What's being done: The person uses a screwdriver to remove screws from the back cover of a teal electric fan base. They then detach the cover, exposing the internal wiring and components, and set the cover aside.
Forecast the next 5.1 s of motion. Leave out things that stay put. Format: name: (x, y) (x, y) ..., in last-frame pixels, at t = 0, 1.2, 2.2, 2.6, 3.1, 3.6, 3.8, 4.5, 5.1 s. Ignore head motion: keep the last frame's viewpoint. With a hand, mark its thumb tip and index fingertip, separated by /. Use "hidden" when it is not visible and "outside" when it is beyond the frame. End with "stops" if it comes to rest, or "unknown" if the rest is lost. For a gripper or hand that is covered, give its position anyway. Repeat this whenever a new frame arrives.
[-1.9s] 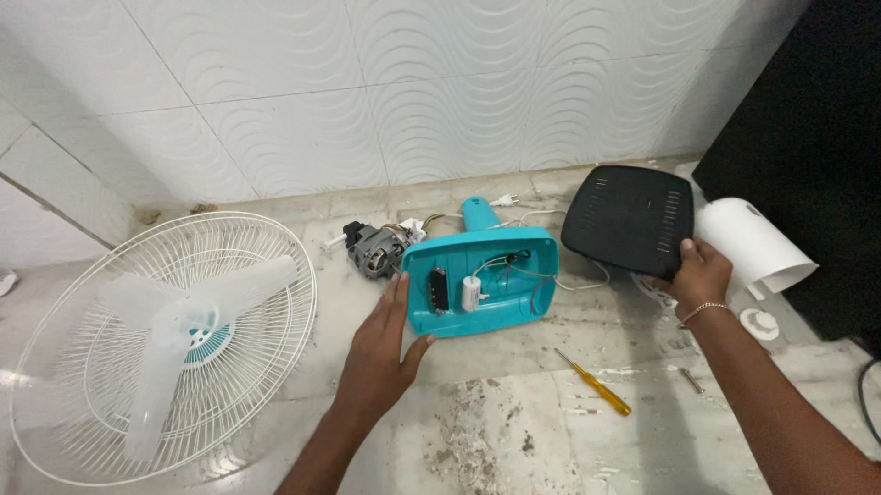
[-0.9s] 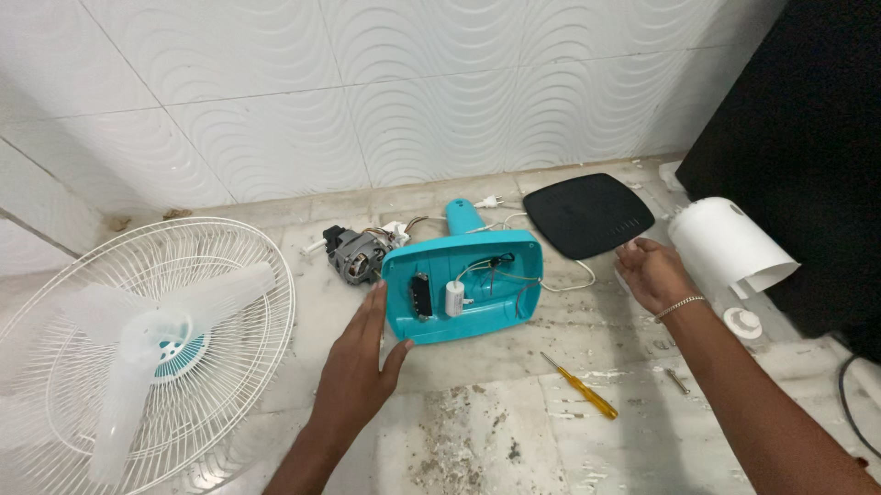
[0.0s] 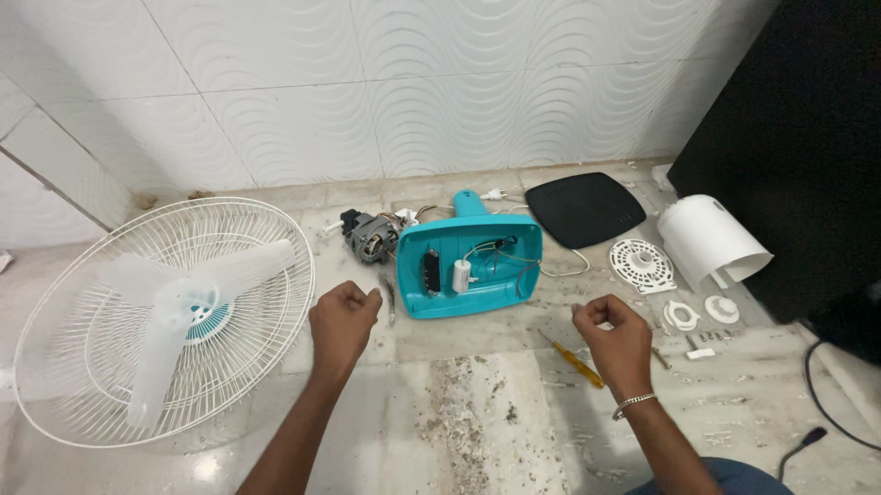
teal fan base: (468, 265) (468, 265) (473, 298) (466, 300) (473, 292) (463, 284) stops
yellow screwdriver: (573, 360) (573, 360) (563, 329) (541, 340) (537, 336) (549, 312) (555, 316) (535, 321) (553, 301)
left hand: (377, 294)/(366, 310) (395, 282)/(393, 276) (395, 301)/(394, 304) (383, 324)/(384, 325) (400, 329)/(399, 323) (405, 341)/(410, 318) (416, 343)/(404, 306) (374, 297)/(383, 315) (390, 294)/(389, 299)
right hand: (575, 307)/(584, 317) (569, 312)/(562, 310) (566, 340)/(567, 328) (539, 338)/(535, 333) (536, 340)/(534, 333) (546, 314)/(546, 304) (551, 322)/(552, 309) (535, 335)/(535, 322) (551, 312)/(558, 298)

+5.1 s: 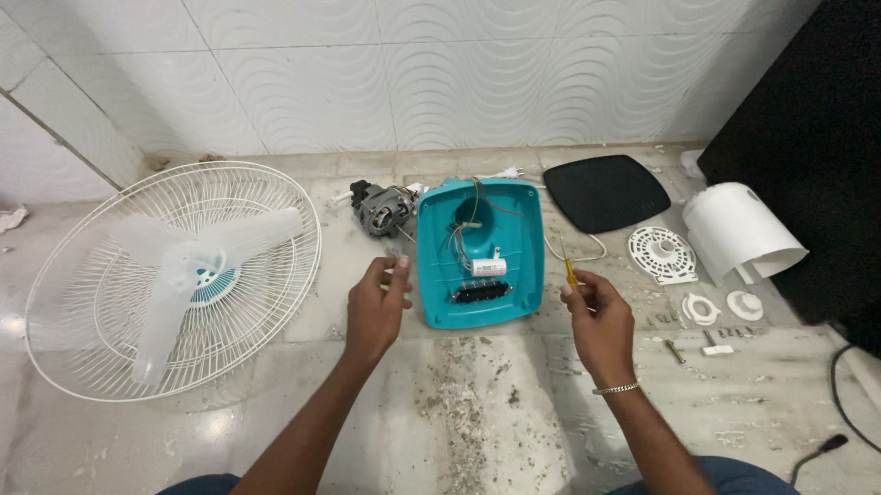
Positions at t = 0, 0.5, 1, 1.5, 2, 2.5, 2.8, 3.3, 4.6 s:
yellow screwdriver: (570, 276) (542, 287) (553, 284) (565, 293) (533, 314) (475, 324) (472, 322) stops
left hand: (406, 261)/(403, 266) (426, 302)/(419, 285) (425, 306)/(417, 280) (436, 300)/(420, 269) (439, 302)/(423, 275) (447, 303)/(424, 290) stops
right hand: (567, 287)/(575, 274) (540, 299)/(538, 297) (550, 295)/(555, 283) (563, 296)/(556, 297) (538, 309)/(520, 311) (480, 335)/(479, 335) (478, 332)/(476, 332) (471, 328)/(467, 343) (468, 333)/(474, 331)

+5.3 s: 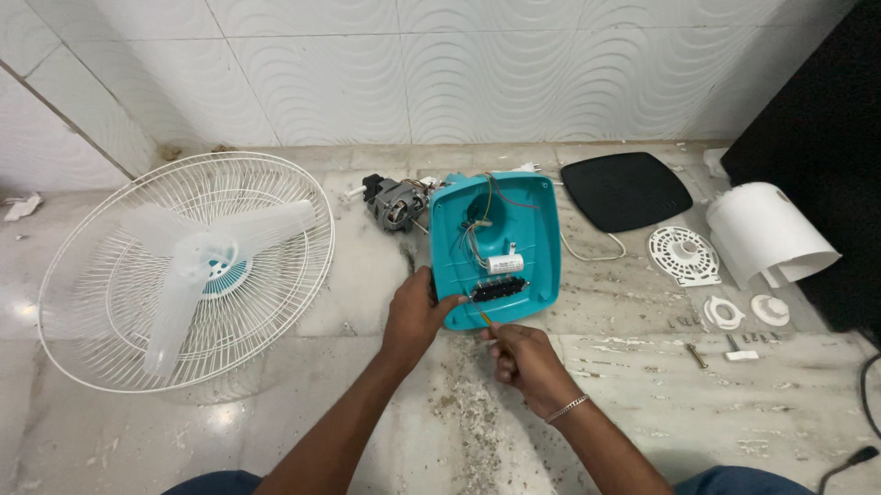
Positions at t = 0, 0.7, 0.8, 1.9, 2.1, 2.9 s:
right hand: (497, 325)/(486, 341) (496, 324)/(484, 340) (495, 324)/(483, 340) (492, 333)/(493, 319) (494, 324)/(497, 333) (498, 327)/(486, 341)

